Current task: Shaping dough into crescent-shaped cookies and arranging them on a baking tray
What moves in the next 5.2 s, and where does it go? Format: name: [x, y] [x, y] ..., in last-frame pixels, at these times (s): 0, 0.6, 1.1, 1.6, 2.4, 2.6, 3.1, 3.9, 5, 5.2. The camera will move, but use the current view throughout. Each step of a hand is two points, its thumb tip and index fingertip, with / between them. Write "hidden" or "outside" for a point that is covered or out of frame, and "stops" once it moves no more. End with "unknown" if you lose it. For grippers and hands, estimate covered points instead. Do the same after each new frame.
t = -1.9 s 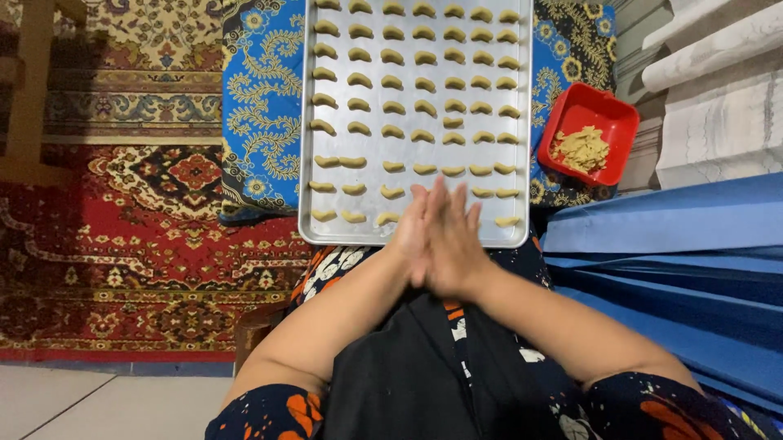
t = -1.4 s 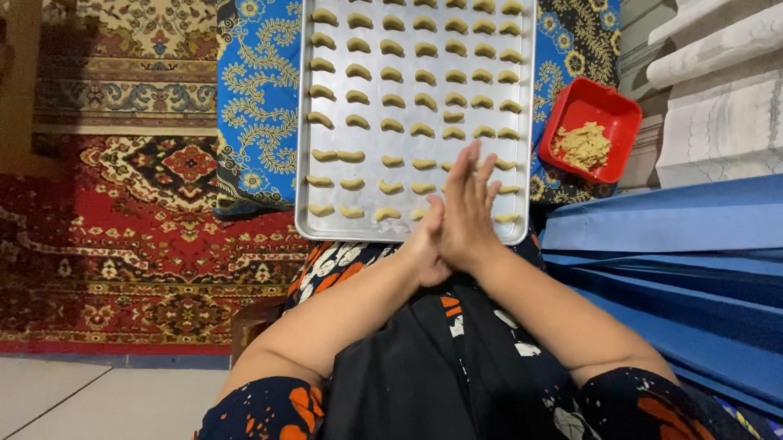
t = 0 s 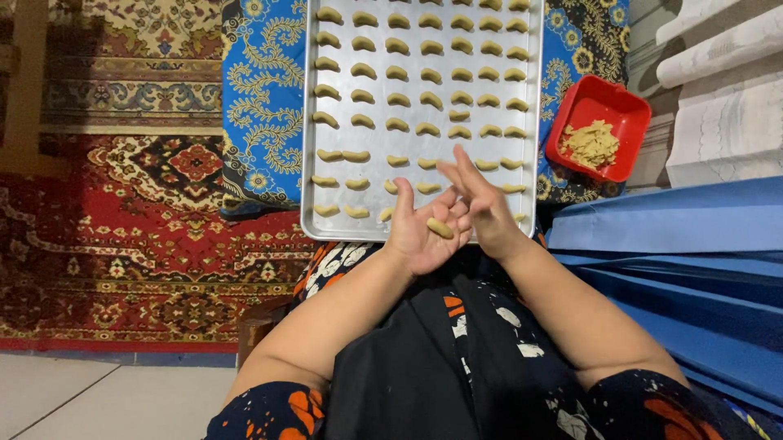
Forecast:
rolled dough crescent: [439, 227] [453, 227] [462, 227] [503, 206] [500, 207] [499, 207] [497, 208] [495, 208] [481, 217] [479, 217]
left hand: [385, 176]/[446, 204] [441, 183]/[439, 170] [433, 186]/[420, 171] [416, 180]/[406, 171] [419, 179]/[411, 174] [424, 181]/[417, 174] [419, 180]/[415, 175] [414, 179]/[413, 174] [403, 174]/[402, 170] [371, 164]/[359, 144]
right hand: [466, 210]/[458, 149] [442, 243]/[442, 235] [455, 227]/[456, 222] [499, 209]/[507, 206] [478, 229]/[483, 217] [477, 228]/[482, 217] [574, 145]/[585, 136] [501, 214]/[492, 211] [485, 229]/[486, 220] [478, 222]/[477, 208]

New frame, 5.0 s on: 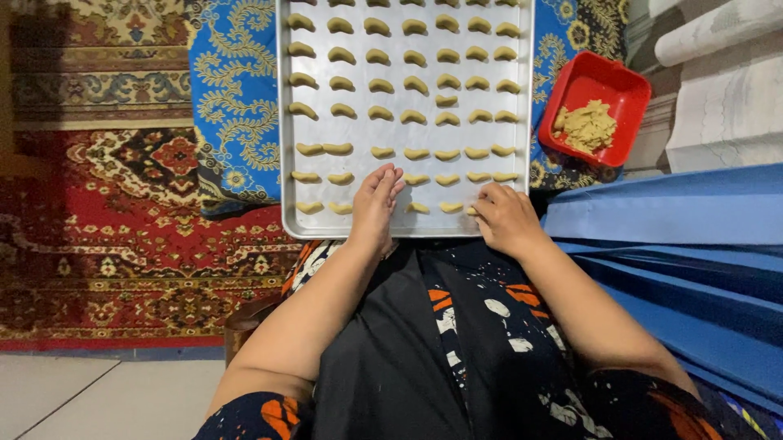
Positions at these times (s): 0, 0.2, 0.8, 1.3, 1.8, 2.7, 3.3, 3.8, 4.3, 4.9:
left hand: [388, 170]/[388, 164] [354, 160]/[340, 139] [309, 155]/[305, 143] [309, 146]/[306, 135] [312, 159]/[304, 137] [297, 123]/[296, 104] [296, 123]/[287, 101] [310, 132]/[305, 119] [344, 146]/[337, 129] [376, 163]/[373, 143]
right hand: [477, 221]/[478, 212] [470, 215]/[468, 200] [380, 163]/[382, 145] [354, 162]/[355, 136] [333, 152]/[337, 143] [397, 159]/[396, 150] [406, 162]/[410, 143] [418, 157]/[419, 148] [457, 166]/[458, 141] [455, 161]/[456, 150]

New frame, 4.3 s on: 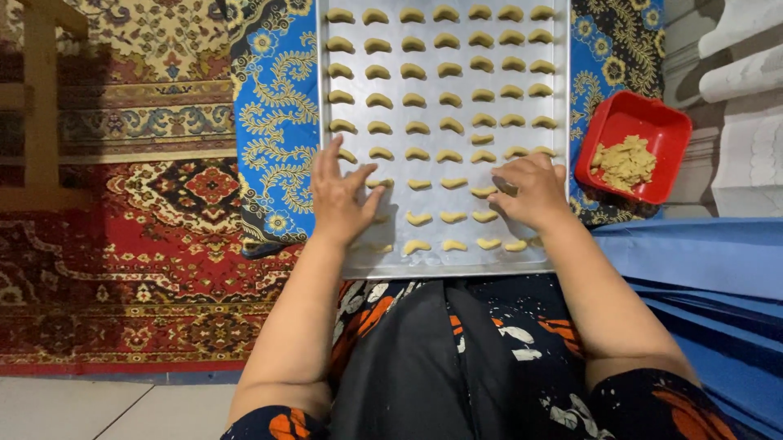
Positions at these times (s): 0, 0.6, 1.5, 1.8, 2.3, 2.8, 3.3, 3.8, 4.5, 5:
metal baking tray: [447, 123] [447, 123] [447, 123] [447, 123] [447, 123] [447, 123] [447, 123] [447, 123] [447, 123] [442, 107]
left hand: [381, 187]/[374, 171] [411, 201]/[409, 183] [450, 211]/[445, 193] [449, 201]/[448, 191] [440, 201]/[441, 177] [365, 197]/[358, 177] [345, 199]/[340, 180] [341, 191]/[338, 180] [344, 190]/[343, 182] [404, 235]/[401, 200]
right hand: [491, 200]/[492, 175] [489, 195]/[490, 184] [505, 197]/[509, 188] [510, 194]/[511, 178] [529, 183]/[532, 181] [501, 194]/[503, 183] [411, 189]/[415, 180] [385, 195]/[386, 176] [378, 195]/[382, 182] [560, 208]/[570, 201]

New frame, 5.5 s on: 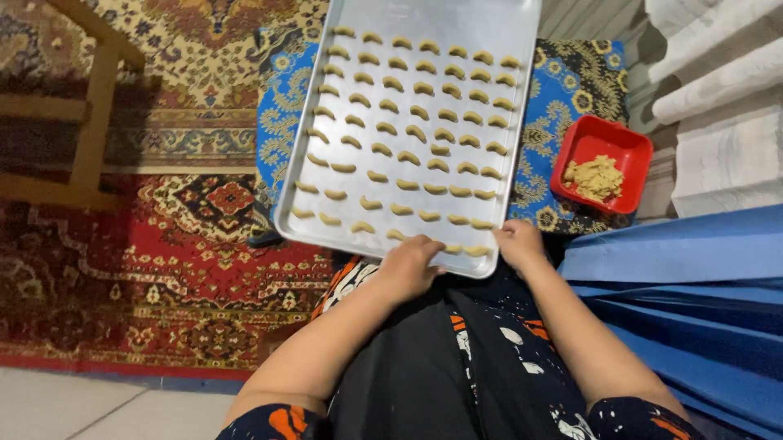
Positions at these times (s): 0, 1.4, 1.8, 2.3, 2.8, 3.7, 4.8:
metal baking tray: [418, 116] [361, 114] [364, 111] [333, 145] [336, 138] [365, 107] [421, 121]
left hand: [440, 271]/[444, 248] [432, 233]/[430, 237] [421, 218]/[419, 220] [410, 244]/[413, 249] [382, 237]/[388, 242] [375, 265]/[328, 221] [332, 240]/[313, 196]
right hand: [491, 231]/[497, 230] [460, 174]/[468, 172] [471, 149]/[472, 155] [474, 173]/[479, 166] [489, 176]/[496, 178] [479, 194]/[486, 196] [530, 232]/[539, 229]

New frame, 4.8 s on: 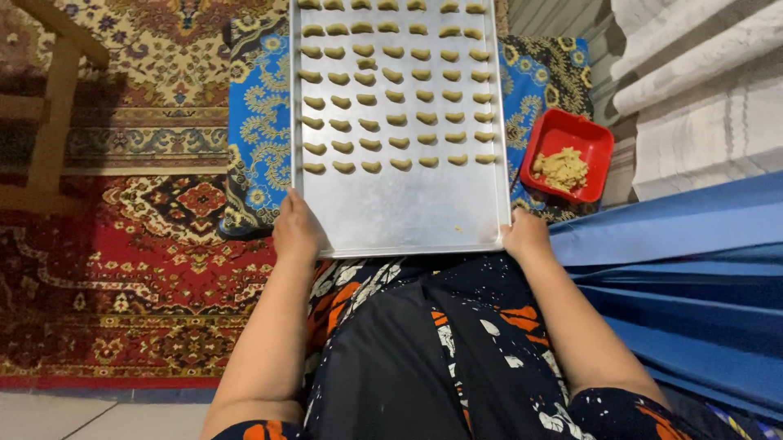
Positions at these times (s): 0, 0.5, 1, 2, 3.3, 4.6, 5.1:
left hand: [309, 235]/[288, 191] [307, 242]/[289, 198] [332, 219]/[315, 184] [329, 194]/[386, 198] [319, 235]/[332, 187] [313, 180]/[375, 177] [302, 174]/[370, 168]
right hand: [504, 224]/[513, 220] [468, 219]/[468, 217] [532, 174]/[534, 156] [344, 264]/[345, 198] [333, 225]/[346, 168] [323, 201]/[354, 149] [317, 267]/[335, 187]

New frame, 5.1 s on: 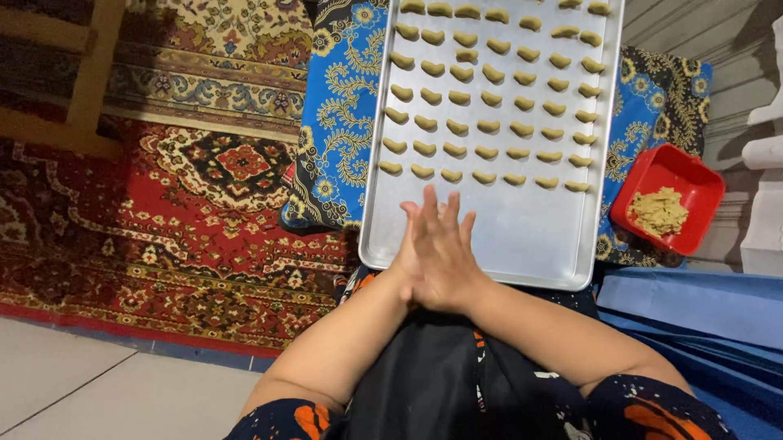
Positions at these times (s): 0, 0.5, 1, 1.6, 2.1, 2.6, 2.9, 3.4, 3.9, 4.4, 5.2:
red plastic dough container: [667, 200] [667, 200] [667, 200] [667, 200] [673, 205] [677, 197] [577, 224] [543, 238] stops
small dough ball: hidden hidden [418, 207] [403, 198] [391, 191] stops
left hand: [401, 188]/[469, 188] [383, 194]/[449, 202] [361, 184]/[362, 169] [375, 179]/[369, 166] [428, 204]/[425, 192] [446, 215]/[441, 206] [499, 238]/[485, 219] [485, 247]/[481, 221] [488, 251]/[482, 225] [523, 228]/[501, 210] [520, 222]/[535, 227]
right hand: [394, 288]/[422, 200] [422, 244]/[415, 218] [416, 212]/[414, 197] [397, 214]/[389, 197] [685, 229]/[730, 224] [691, 239]/[696, 243] [608, 251]/[612, 251] [558, 256]/[578, 240] [507, 237]/[512, 228] [540, 251]/[534, 233] [531, 269]/[526, 267]

